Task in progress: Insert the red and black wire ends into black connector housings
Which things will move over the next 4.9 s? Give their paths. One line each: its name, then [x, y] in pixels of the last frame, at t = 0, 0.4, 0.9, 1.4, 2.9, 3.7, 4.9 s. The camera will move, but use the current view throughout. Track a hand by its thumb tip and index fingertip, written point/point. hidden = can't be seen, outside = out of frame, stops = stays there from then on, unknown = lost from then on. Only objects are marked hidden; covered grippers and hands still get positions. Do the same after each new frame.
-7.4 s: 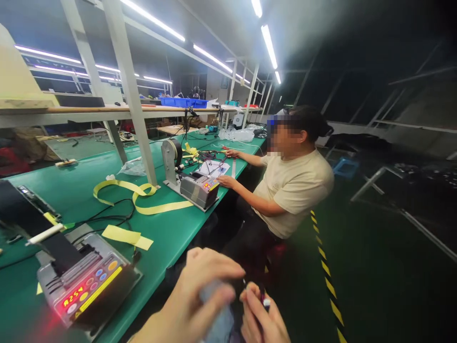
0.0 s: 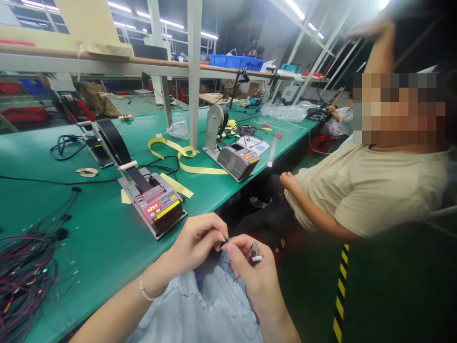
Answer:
red and black wire harness with black and white connectors: [241, 252] [242, 253] [240, 254] [239, 264] [235, 271] stops
left hand: [224, 231]/[224, 242] [231, 241]/[232, 242] [230, 240]/[231, 246] [229, 237]/[228, 247] [220, 241]/[219, 253] [222, 257]/[228, 262] [225, 254]/[226, 263]
right hand: [228, 244]/[221, 252] [230, 243]/[229, 257] [228, 246]/[226, 259] [228, 248]/[227, 264] [220, 256]/[221, 279] [225, 269]/[214, 284] [224, 263]/[223, 284]

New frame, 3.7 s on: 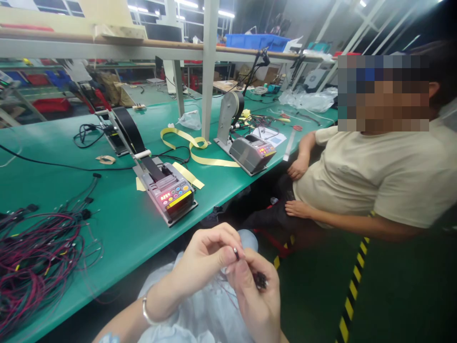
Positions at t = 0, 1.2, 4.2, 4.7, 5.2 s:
left hand: [238, 250]/[245, 256] [242, 248]/[241, 257] outside unknown
right hand: [240, 262]/[227, 275] [239, 256]/[237, 276] [265, 133]/[265, 133] [293, 67]/[282, 80] unknown

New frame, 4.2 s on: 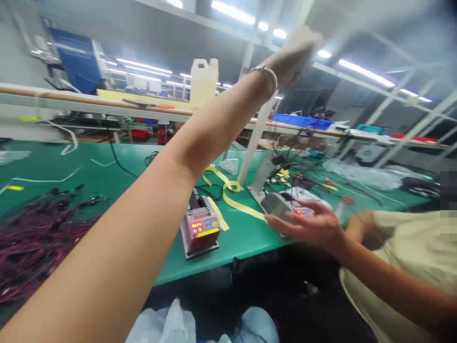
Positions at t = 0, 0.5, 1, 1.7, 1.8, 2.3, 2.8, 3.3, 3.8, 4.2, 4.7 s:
right hand: [304, 199]/[304, 199] [331, 162]/[322, 167] unknown

